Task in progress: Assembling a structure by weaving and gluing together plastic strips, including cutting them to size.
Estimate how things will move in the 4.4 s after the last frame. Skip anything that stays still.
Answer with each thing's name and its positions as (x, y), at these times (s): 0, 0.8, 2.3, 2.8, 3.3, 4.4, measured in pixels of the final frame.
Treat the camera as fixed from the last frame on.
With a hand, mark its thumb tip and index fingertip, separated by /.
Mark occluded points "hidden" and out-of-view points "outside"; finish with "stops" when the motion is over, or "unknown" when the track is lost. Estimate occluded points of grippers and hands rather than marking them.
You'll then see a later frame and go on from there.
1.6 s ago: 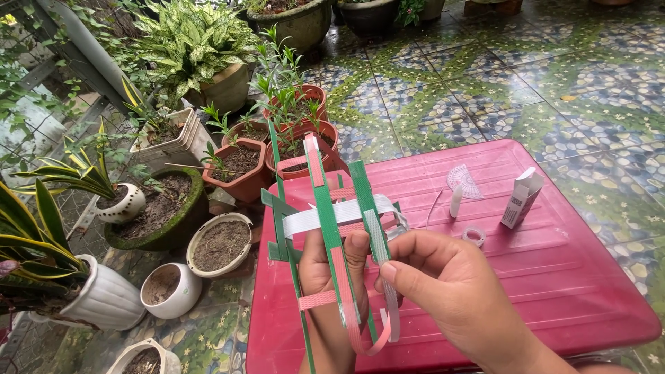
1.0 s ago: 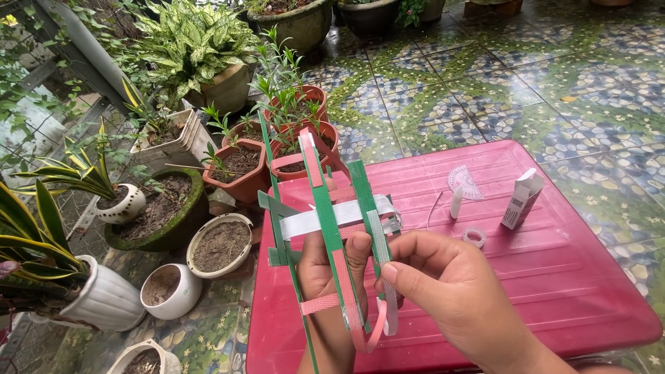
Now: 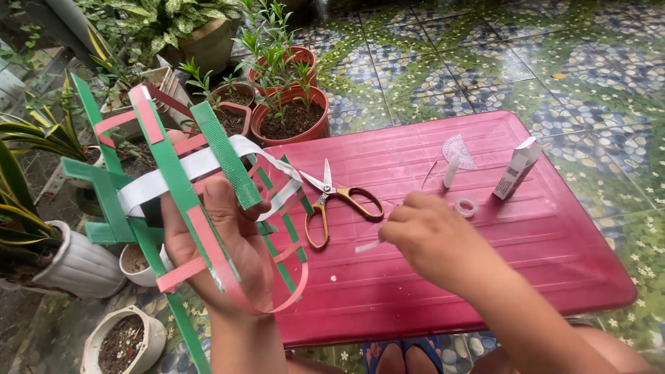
woven green, pink and white strip frame: (179, 189) (242, 179) (261, 182) (258, 182) (260, 184) (300, 189)
white plastic strip: (382, 239) (409, 202) stops
small white glue bottle: (449, 176) (448, 167) (472, 173) (474, 189) (475, 181) (481, 146)
small pointed glue cap: (455, 160) (453, 154) (461, 158) (437, 202) (465, 165) (465, 165)
left hand: (212, 180)/(173, 145) (273, 179)/(240, 127) (296, 184)/(261, 132) (292, 182)/(260, 131) (294, 184)/(259, 134) (335, 195)/(319, 142)
right hand: (394, 233)/(388, 241) (428, 174)/(459, 157) (455, 168)/(471, 196) (442, 193)/(444, 176) (462, 185)/(451, 185) (477, 158)/(449, 159)

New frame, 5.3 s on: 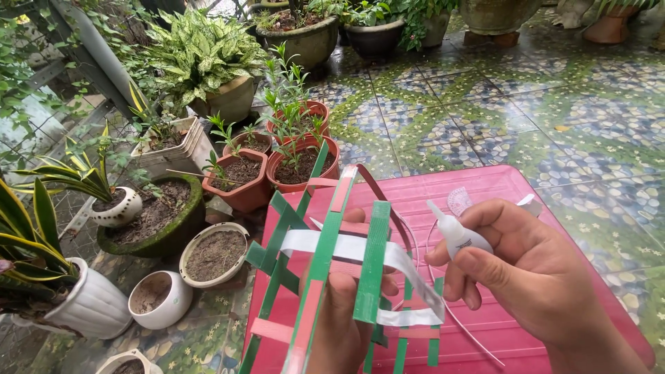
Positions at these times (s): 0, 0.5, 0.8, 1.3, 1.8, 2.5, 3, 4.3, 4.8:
woven green, pink and white strip frame: (326, 256) (337, 266) (342, 267) (357, 271) stops
small white glue bottle: (460, 237) (483, 235) (500, 225) (512, 239) (496, 250) (491, 252) stops
left hand: (365, 267)/(391, 272) (337, 256)/(373, 223) (364, 295)/(385, 226) (383, 300)/(388, 228) stops
right hand: (464, 253)/(459, 241) (497, 247)/(475, 222) (519, 235)/(500, 222) (534, 249)/(505, 226) (513, 255)/(491, 237) (507, 253)/(485, 235) stops

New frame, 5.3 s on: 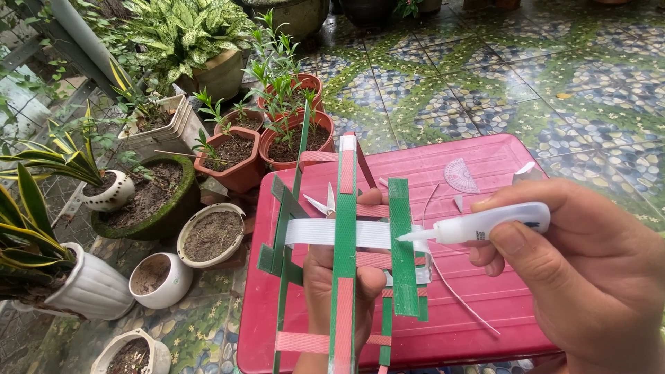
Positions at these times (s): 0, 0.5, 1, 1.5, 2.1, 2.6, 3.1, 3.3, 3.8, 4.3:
woven green, pink and white strip frame: (345, 248) (356, 249) (367, 250) stops
small white glue bottle: (488, 223) (531, 211) (511, 211) stops
left hand: (377, 277)/(381, 206) (388, 274)/(390, 207) (400, 281)/(398, 205) (402, 276)/(396, 205) (405, 274)/(395, 206) (403, 276)/(394, 205) (408, 272)/(398, 205) (401, 276)/(398, 204) stops
right hand: (506, 226)/(480, 204) (548, 215)/(521, 194) (528, 219)/(514, 195) (522, 219)/(509, 196) stops

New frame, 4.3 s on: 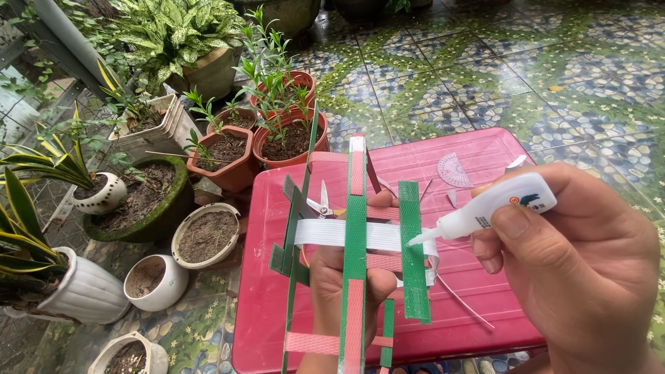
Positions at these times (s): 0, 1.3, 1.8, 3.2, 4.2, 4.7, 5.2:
woven green, pink and white strip frame: (355, 249) (350, 248) (350, 249) (344, 246) (337, 243) stops
small white glue bottle: (496, 207) (491, 204) (493, 205) (487, 222) (486, 229) (480, 232) (478, 233)
left hand: (391, 275)/(389, 204) (387, 272)/(385, 201) (399, 262)/(385, 201) (377, 267)/(375, 201) (370, 269)/(368, 197) (373, 271)/(370, 198) (382, 274)/(375, 200)
right hand: (509, 213)/(499, 190) (507, 212)/(496, 191) (509, 212)/(502, 189) (501, 228)/(487, 198) (503, 233)/(487, 212) (492, 237)/(476, 214) (491, 238)/(474, 214)

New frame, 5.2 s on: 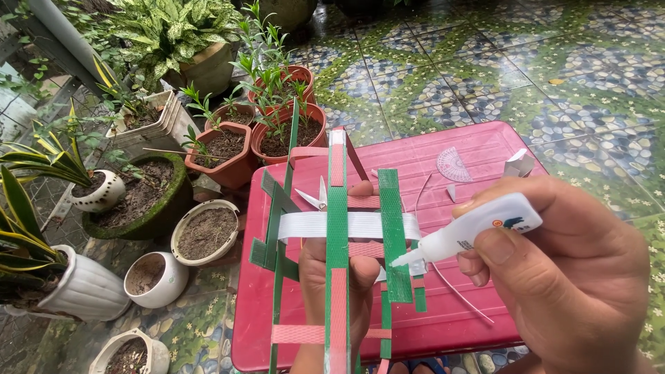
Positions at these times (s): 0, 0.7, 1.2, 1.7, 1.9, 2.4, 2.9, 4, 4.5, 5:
woven green, pink and white strip frame: (337, 240) (335, 240) (337, 240) (337, 240) (338, 240) (338, 240) (336, 240) (335, 240) (302, 233) (240, 228)
small white glue bottle: (478, 228) (484, 224) (475, 229) (484, 213) (473, 217) (484, 214) (495, 207) (486, 193) (477, 153) (428, 185)
left hand: (381, 270)/(374, 195) (370, 262)/(369, 191) (375, 263)/(370, 190) (373, 269)/(370, 190) (376, 262)/(369, 192) (372, 267)/(366, 193) (378, 259)/(367, 194) (384, 247)/(369, 192) (344, 233)/(333, 186) (274, 224)/(259, 200)
right hand: (491, 233)/(474, 209) (502, 232)/(493, 202) (489, 234)/(476, 209) (501, 223)/(490, 192) (488, 223)/(477, 197) (497, 221)/(484, 191) (508, 215)/(499, 188) (504, 203)/(495, 179) (491, 174)/(467, 135) (431, 197)/(428, 187)

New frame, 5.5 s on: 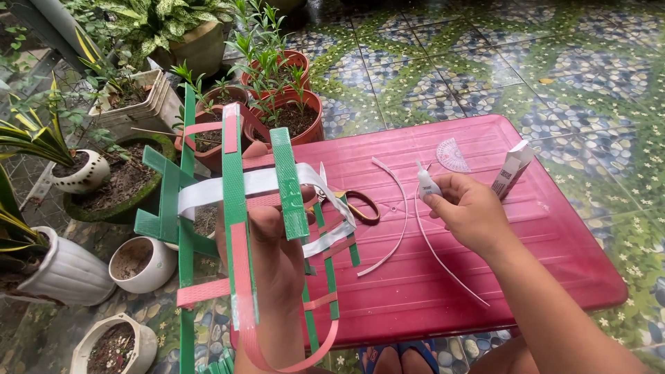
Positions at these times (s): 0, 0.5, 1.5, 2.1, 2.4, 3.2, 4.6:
woven green, pink and white strip frame: (236, 206) (238, 205) (241, 204) (234, 207) (222, 204) (209, 213) (210, 214)
white plastic strip: (406, 216) (406, 216) (406, 216) (406, 216) (406, 216) (361, 260) (286, 261)
left hand: (267, 204)/(263, 157) (272, 201)/(266, 157) (272, 202)/(270, 163) (262, 210)/(258, 157) (249, 214)/(242, 154) (234, 206)/(219, 151) (249, 223)/(217, 154)
right hand: (424, 196)/(424, 191) (429, 206)/(436, 207) (418, 206)/(433, 197) (392, 254)/(389, 254) (382, 253)/(387, 259) (367, 259)/(354, 250) (286, 264)/(262, 213)

